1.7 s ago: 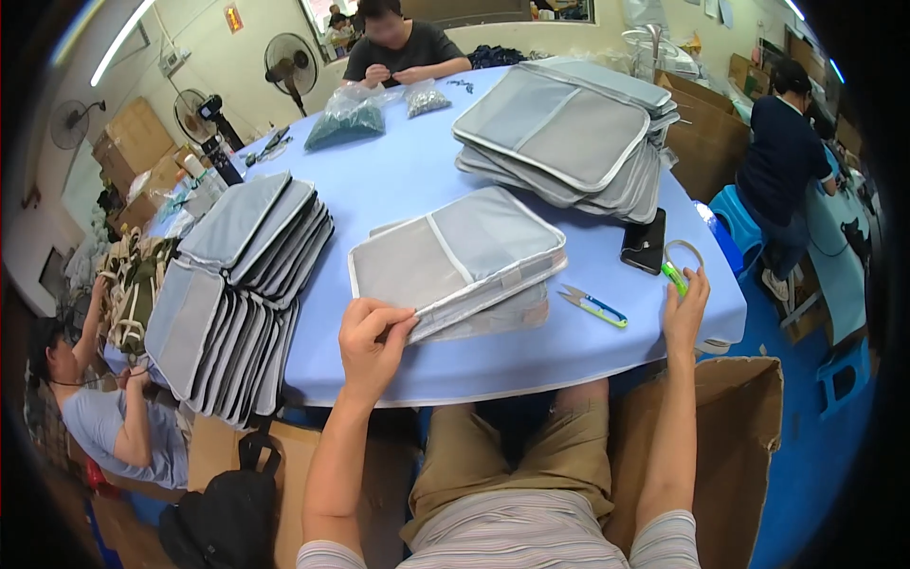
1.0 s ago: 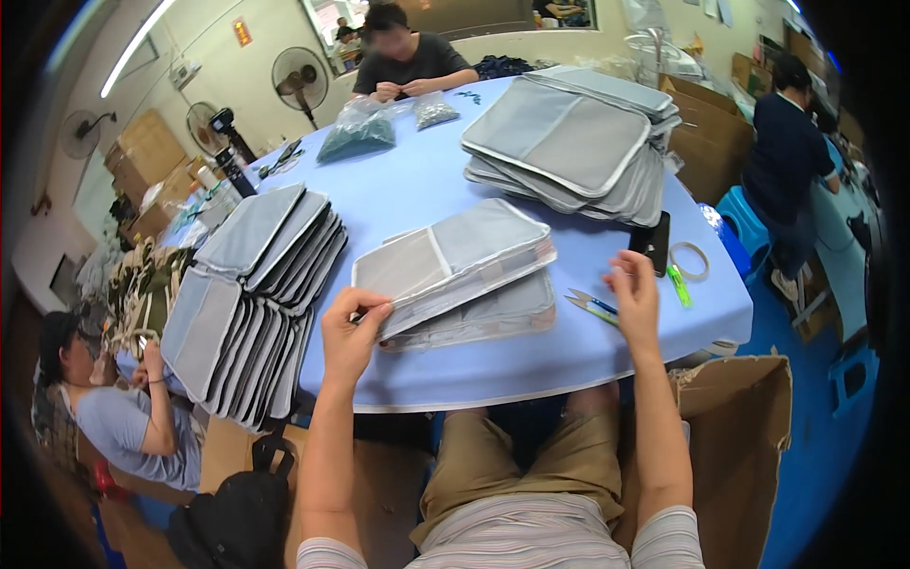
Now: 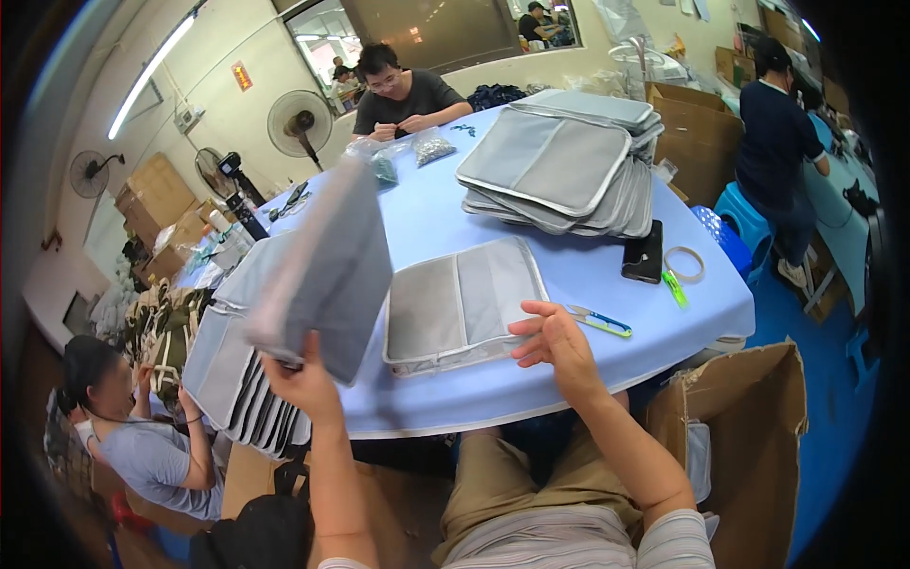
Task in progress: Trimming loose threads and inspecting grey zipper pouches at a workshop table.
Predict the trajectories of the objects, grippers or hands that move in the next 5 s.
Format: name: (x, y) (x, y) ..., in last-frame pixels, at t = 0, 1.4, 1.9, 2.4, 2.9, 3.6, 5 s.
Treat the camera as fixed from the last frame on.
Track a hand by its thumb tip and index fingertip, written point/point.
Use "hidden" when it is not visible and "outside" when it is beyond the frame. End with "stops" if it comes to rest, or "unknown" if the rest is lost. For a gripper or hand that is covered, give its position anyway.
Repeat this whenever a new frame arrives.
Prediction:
grey zipper pouch: (324, 270) (442, 300) (704, 327) (620, 339) (540, 361) (541, 394) (592, 296)
left hand: (307, 334)/(280, 324) (373, 317)/(380, 298) (590, 299)/(588, 279) (557, 312)/(540, 331) (486, 310)/(503, 300) (509, 344)/(524, 341) (479, 321)/(492, 320)
right hand: (552, 313)/(526, 306) (558, 352)/(538, 353) (585, 231)/(566, 234) (506, 298)/(497, 308) (441, 343)/(437, 355) (452, 393)/(451, 404) (730, 254)/(725, 253)

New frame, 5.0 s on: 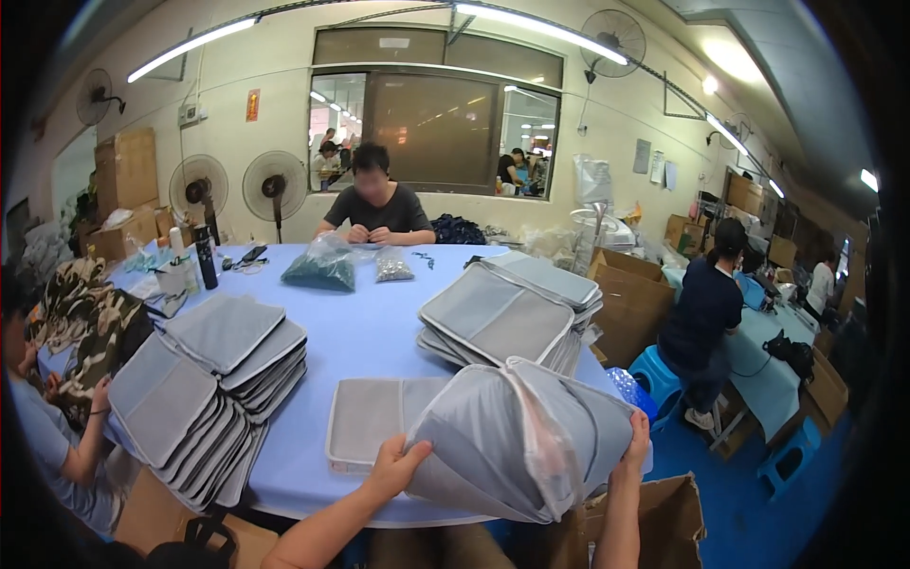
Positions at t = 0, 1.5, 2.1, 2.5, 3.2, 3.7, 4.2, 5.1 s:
grey zipper pouch: (523, 438) (496, 315) stops
grey zipper pouch: (387, 421) (387, 421) (378, 438) (378, 425) (390, 419) (390, 421) (397, 417) (417, 431)
left hand: (426, 443)/(433, 443) (450, 317)/(415, 302) (397, 487)/(392, 451) (385, 463)/(382, 437) (401, 436)/(398, 429) (399, 450)/(399, 433) (403, 436)/(402, 427) (397, 477)/(394, 461)
right hand: (636, 412)/(633, 410) (581, 322)/(594, 307) (545, 411)/(534, 402) (497, 430)/(485, 426) (441, 433)/(468, 401) (454, 445)/(481, 400) (492, 455)/(500, 444) (519, 465)/(527, 444)

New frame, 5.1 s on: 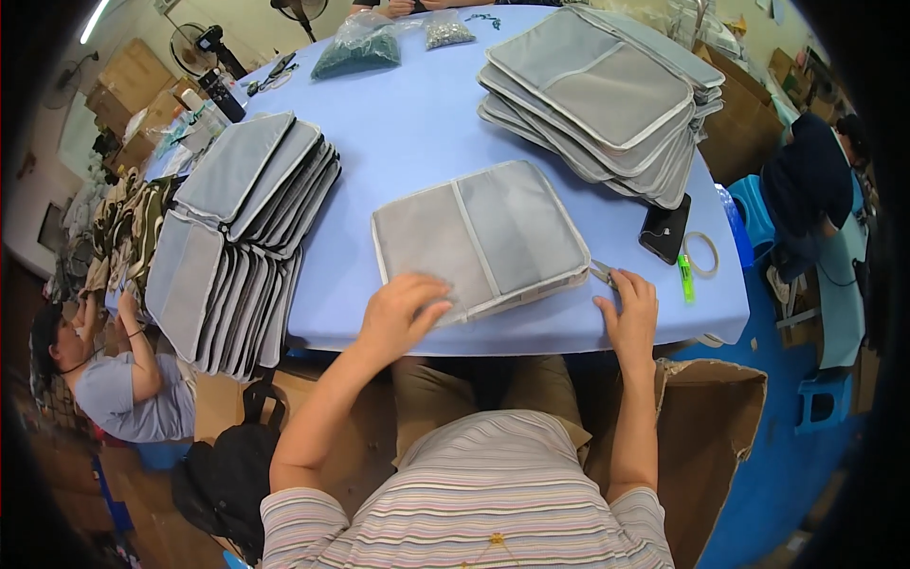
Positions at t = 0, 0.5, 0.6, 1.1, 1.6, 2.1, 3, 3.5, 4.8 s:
grey zipper pouch: (479, 239) (478, 243) (478, 243) (478, 243) (480, 240) (482, 238) (487, 235) (489, 218) (488, 221)
blue and green thread snips: (606, 276) (626, 293) (633, 303) (531, 315) (498, 317) (516, 303) (493, 286) (516, 282) (507, 273)
left hand: (450, 308)/(446, 284) (464, 329)/(461, 322) (470, 351)/(466, 346) (444, 328)/(453, 314) (446, 330)/(460, 319) (447, 306)/(452, 298) (443, 283)/(442, 275) (452, 270)/(451, 263) (451, 269)/(451, 263)
right hand: (605, 296)/(618, 271) (621, 305)/(630, 292) (632, 302)/(633, 291) (528, 333)/(540, 312) (506, 330)/(514, 311) (521, 316)/(526, 294) (512, 293)/(509, 277) (511, 289)/(524, 269) (503, 283)/(517, 262)

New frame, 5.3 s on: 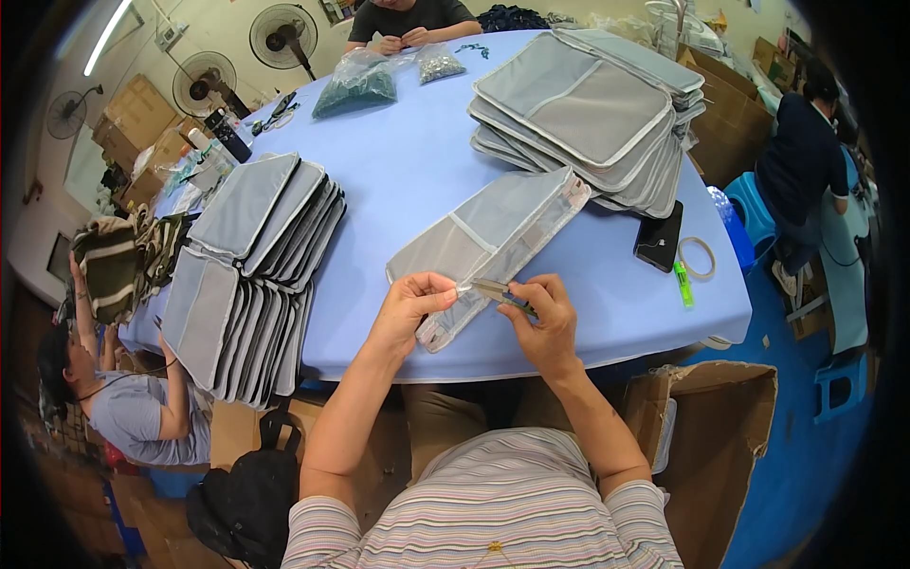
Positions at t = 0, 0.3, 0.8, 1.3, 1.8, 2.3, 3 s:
grey zipper pouch: (486, 249) (487, 249) (487, 249) (485, 248) (489, 256) (493, 265) (492, 266)
blue and green thread snips: (502, 294) (502, 294) (518, 295) (547, 293) (524, 292) (546, 285) (524, 282)
left hand: (454, 295)/(454, 290) (455, 295)/(456, 291) (455, 297)/(454, 291) (452, 298)/(450, 292) (453, 302)/(451, 295) (444, 309)/(444, 303) (443, 314)/(443, 308)
right hand: (503, 305)/(513, 286) (503, 305)/(513, 287) (509, 305)/(520, 288) (547, 306)/(557, 282) (537, 304)/(539, 285) (544, 302)/(550, 280) (543, 288)/(539, 273)

